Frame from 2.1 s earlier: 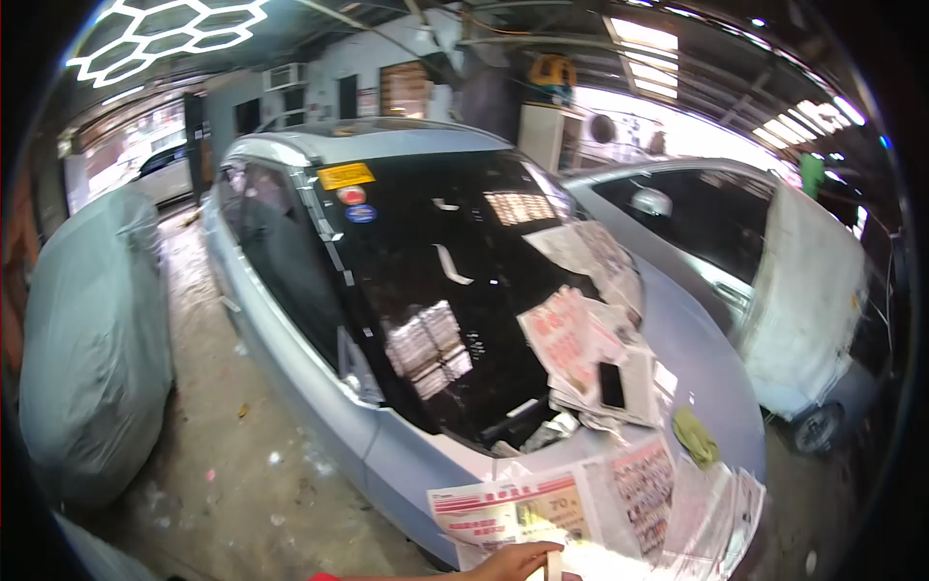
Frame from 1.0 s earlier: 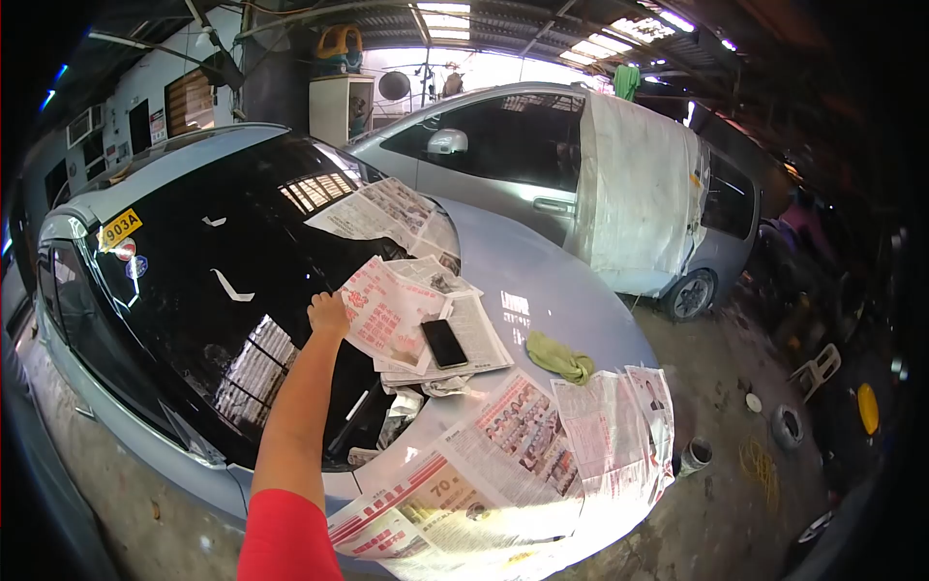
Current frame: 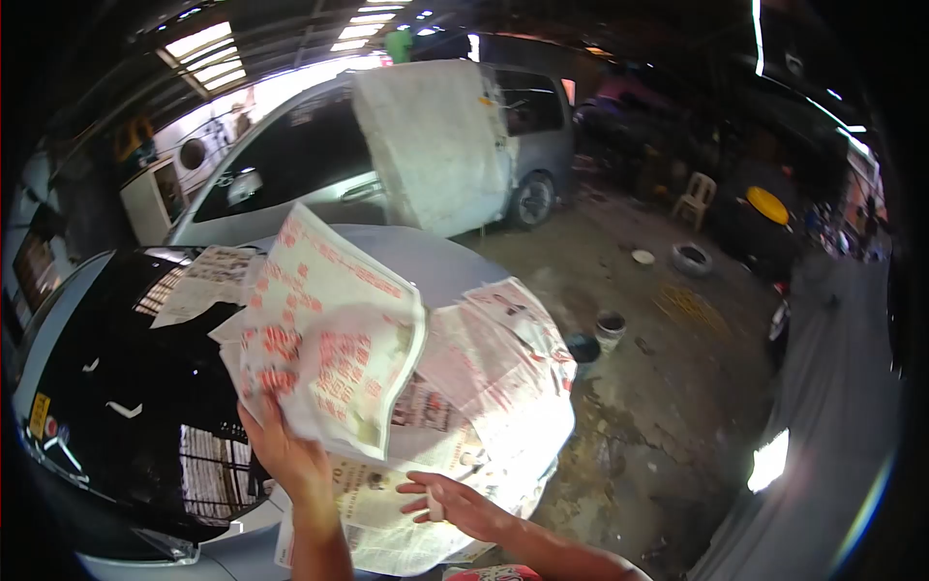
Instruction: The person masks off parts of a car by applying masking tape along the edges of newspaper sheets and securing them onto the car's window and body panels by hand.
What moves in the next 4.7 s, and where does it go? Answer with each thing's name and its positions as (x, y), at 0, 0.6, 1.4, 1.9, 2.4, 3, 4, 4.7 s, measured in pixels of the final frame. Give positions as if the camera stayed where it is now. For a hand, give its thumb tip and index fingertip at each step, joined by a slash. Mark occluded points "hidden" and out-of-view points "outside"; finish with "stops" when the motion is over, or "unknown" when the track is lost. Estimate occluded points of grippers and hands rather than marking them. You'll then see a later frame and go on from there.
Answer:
newspaper sheet with red print and scalloped border: (331, 334) (665, 487) (649, 532) (676, 516) (650, 517) (604, 527) (660, 493) (669, 489)
roll of masking tape: (434, 504) (656, 530) (644, 560) (671, 542) hidden hidden (690, 518) hidden
left hand: (266, 398)/(252, 373) (616, 559)/(616, 528) (625, 567)/(617, 555) (656, 548)/(645, 540) (630, 539)/(625, 543) (543, 521)/(534, 513) (656, 533)/(654, 520) (569, 516)/(574, 500)
right hand: (433, 487)/(407, 479) (635, 540)/(630, 534) (638, 559)/(628, 560) (657, 546)/(650, 548) (634, 549)/(627, 548) (652, 565)/(648, 566) (659, 546)/(673, 514) (754, 466)/(743, 461)

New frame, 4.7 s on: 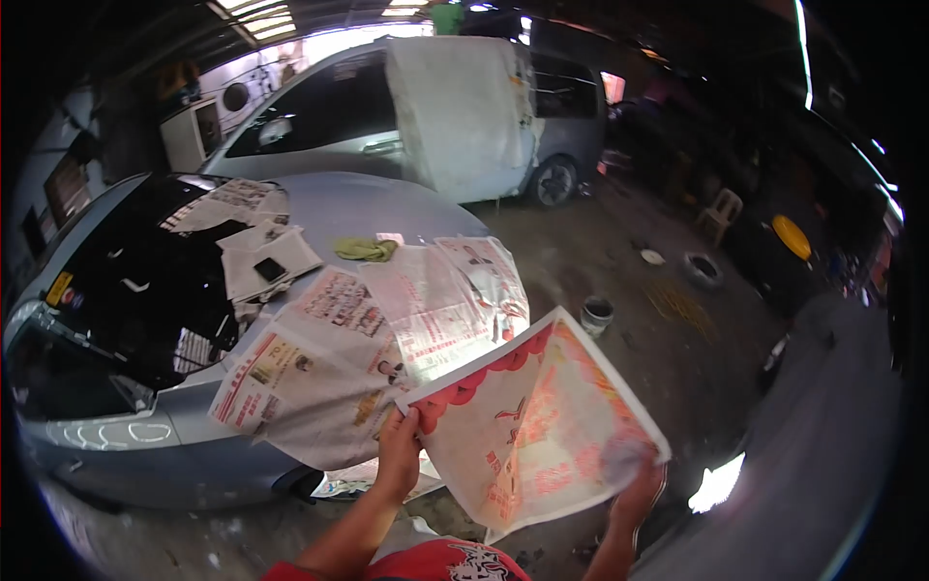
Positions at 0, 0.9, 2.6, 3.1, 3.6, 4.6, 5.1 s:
newspaper sheet with red print and scalloped border: (531, 428) (296, 515) hidden (64, 415) (47, 415) (47, 414) (57, 412)
roll of masking tape: hidden (386, 424) hidden hidden (29, 359) (28, 351) (29, 346)
left hand: (415, 409)/(427, 398) (211, 546)/(218, 545) unknown
right hand: (649, 448)/(640, 439) (377, 452)/(385, 446) unknown

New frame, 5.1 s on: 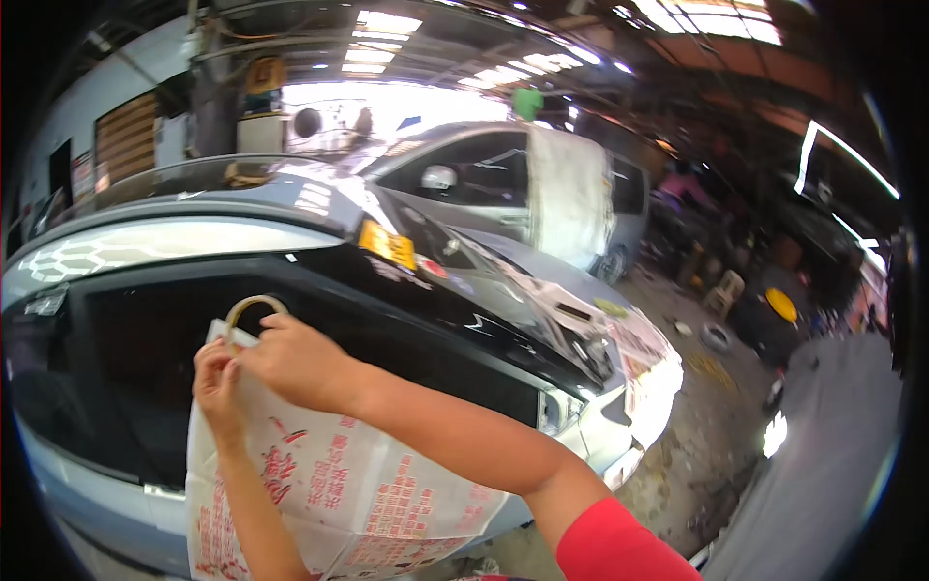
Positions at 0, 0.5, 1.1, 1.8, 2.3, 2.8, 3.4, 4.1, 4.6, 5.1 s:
newspaper sheet with red print and scalloped border: (337, 487) (353, 489) (298, 496) (291, 504) (291, 498) (308, 479) (376, 478) (366, 477) (361, 474) (367, 467)
roll of masking tape: (255, 321) (256, 324) (259, 341) hidden hidden (369, 398) (559, 451) (553, 443) (547, 438) (539, 436)
left hand: (234, 363)/(231, 360) (231, 361)/(230, 359) (244, 356)/(237, 352) (213, 321)/(211, 327) (221, 328)/(214, 325) (293, 378)/(272, 343) (292, 374)/(279, 340) (497, 479)/(494, 441) (524, 478)/(522, 445) (525, 477)/(528, 443)
right hand: (263, 370)/(250, 362) (267, 367)/(266, 367) (266, 383)/(253, 370) (299, 379)/(275, 349) (298, 372)/(278, 348) (380, 425)/(359, 401) (565, 469)/(550, 460) (564, 459)/(546, 439) (555, 452)/(541, 430) (542, 451)/(535, 429)

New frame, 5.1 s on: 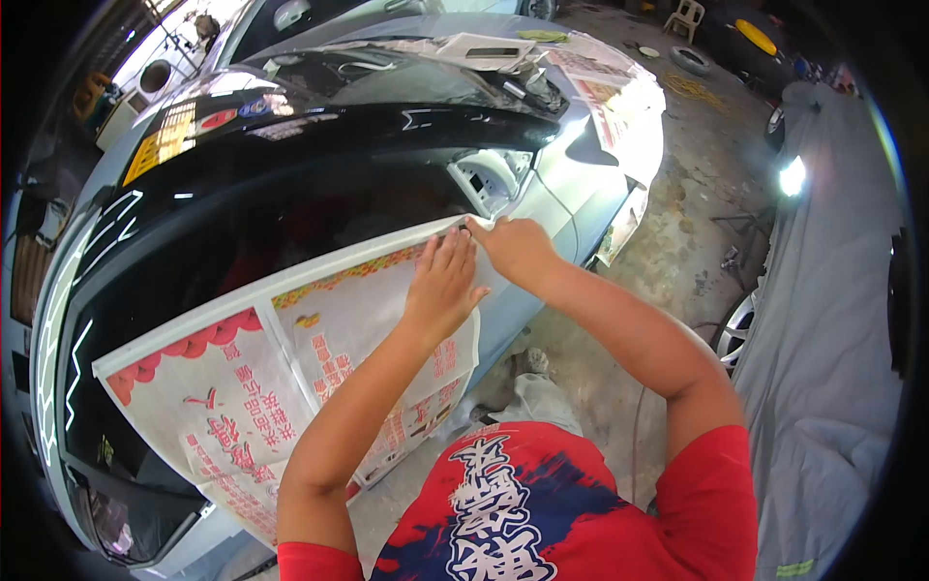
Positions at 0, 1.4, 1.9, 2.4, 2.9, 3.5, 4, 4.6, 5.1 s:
newspaper sheet with red print and scalloped border: (287, 381) (389, 502) (784, 333) (805, 247) (763, 184) (774, 162) (785, 148) (760, 104) (745, 81)
roll of masking tape: (482, 224) (676, 356) (827, 327) (850, 298) (821, 203) (808, 183) (802, 157) (771, 98) (761, 81)
left hand: (484, 289)/(468, 241) (529, 402)/(533, 400) (750, 413)/(760, 397) (796, 340)/(804, 324) (795, 247)/(791, 245) (790, 196)/(788, 194) (792, 165)/(789, 164) (750, 105)/(747, 106) (732, 80)/(730, 81)
right hand: (494, 243)/(472, 217) (665, 399)/(675, 387) (828, 375)/(830, 366) (851, 334)/(853, 326) (828, 219)/(829, 219) (812, 203)/(804, 187) (801, 164)/(801, 160) (768, 102)/(768, 102) (759, 83)/(760, 83)

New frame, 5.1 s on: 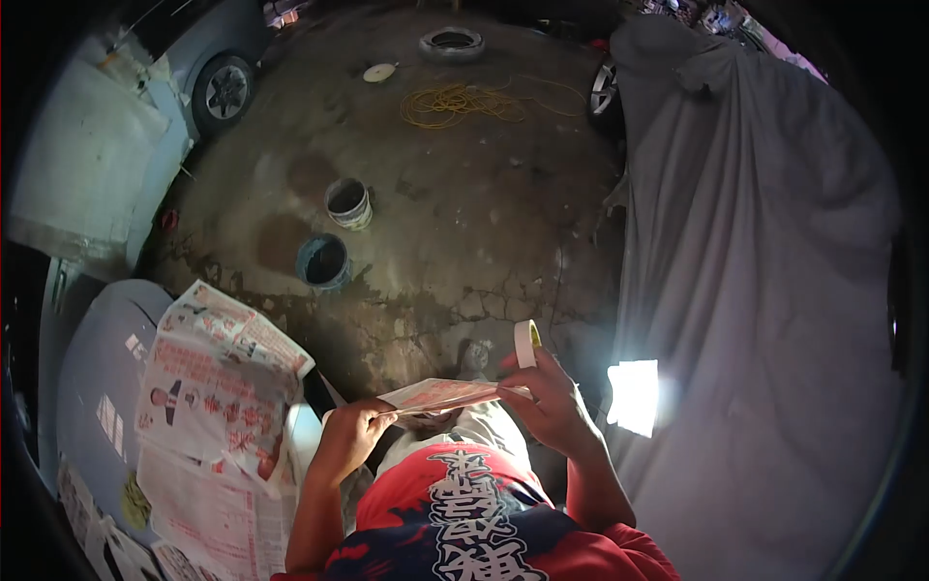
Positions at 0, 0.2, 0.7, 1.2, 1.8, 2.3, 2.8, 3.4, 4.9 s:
newspaper sheet with red print and scalloped border: (443, 397) (464, 335) (418, 246) (331, 146) (267, 113) (218, 156) (210, 165) (217, 185) (290, 256)
roll of masking tape: (527, 344) (547, 277) (420, 149) (313, 60) (224, 75) (173, 118) (170, 125) (180, 115) (221, 234)
left hand: (392, 416)/(390, 414) (399, 362)/(400, 360) (374, 309)/(369, 302) (292, 240)/(293, 241) (268, 211)/(268, 216) (243, 248)/(246, 252) (235, 251)/(239, 254) (247, 237)/(249, 239) (349, 218)/(356, 227)
right hand: (503, 394)/(508, 384) (524, 323)/(528, 315) (426, 188)/(425, 181) (321, 84)/(320, 81) (239, 81)/(239, 81) (184, 124)/(184, 125) (181, 130)/(181, 132) (191, 122)/(191, 122) (237, 231)/(234, 234)

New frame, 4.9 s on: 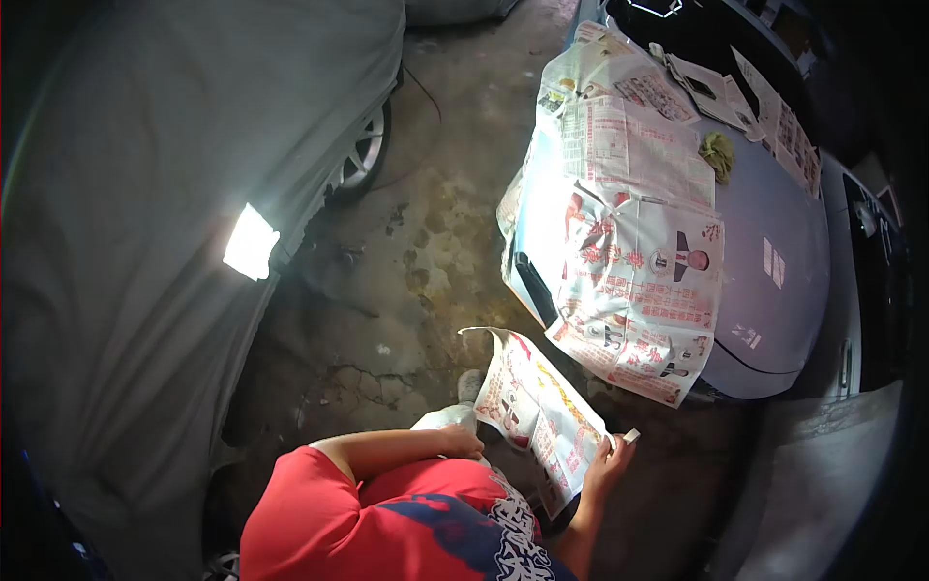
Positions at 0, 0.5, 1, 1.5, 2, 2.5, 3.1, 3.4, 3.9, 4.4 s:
newspaper sheet with red print and scalloped border: (540, 414) (538, 378) (553, 348) (542, 333) (538, 363) (512, 315) (514, 293) stops
roll of masking tape: (629, 437) (651, 418) (652, 378) (602, 361) (588, 406) (582, 333) (544, 260) (551, 255) (546, 250) (554, 258)
left hand: (478, 461)/(473, 453) (436, 417)/(436, 417) (475, 278)/(477, 278) (520, 271)/(518, 254) (516, 289)/(527, 266) (507, 276)/(507, 274) (509, 259)/(509, 260) stops
right hand: (607, 442)/(612, 439) (627, 419)/(629, 419) (621, 392)/(626, 390) (577, 374)/(584, 375) (574, 407)/(575, 425) (575, 333)/(587, 333) (538, 262)/(548, 263) (545, 268)/(552, 260) (544, 266)/(546, 252) (549, 273)/(553, 263)

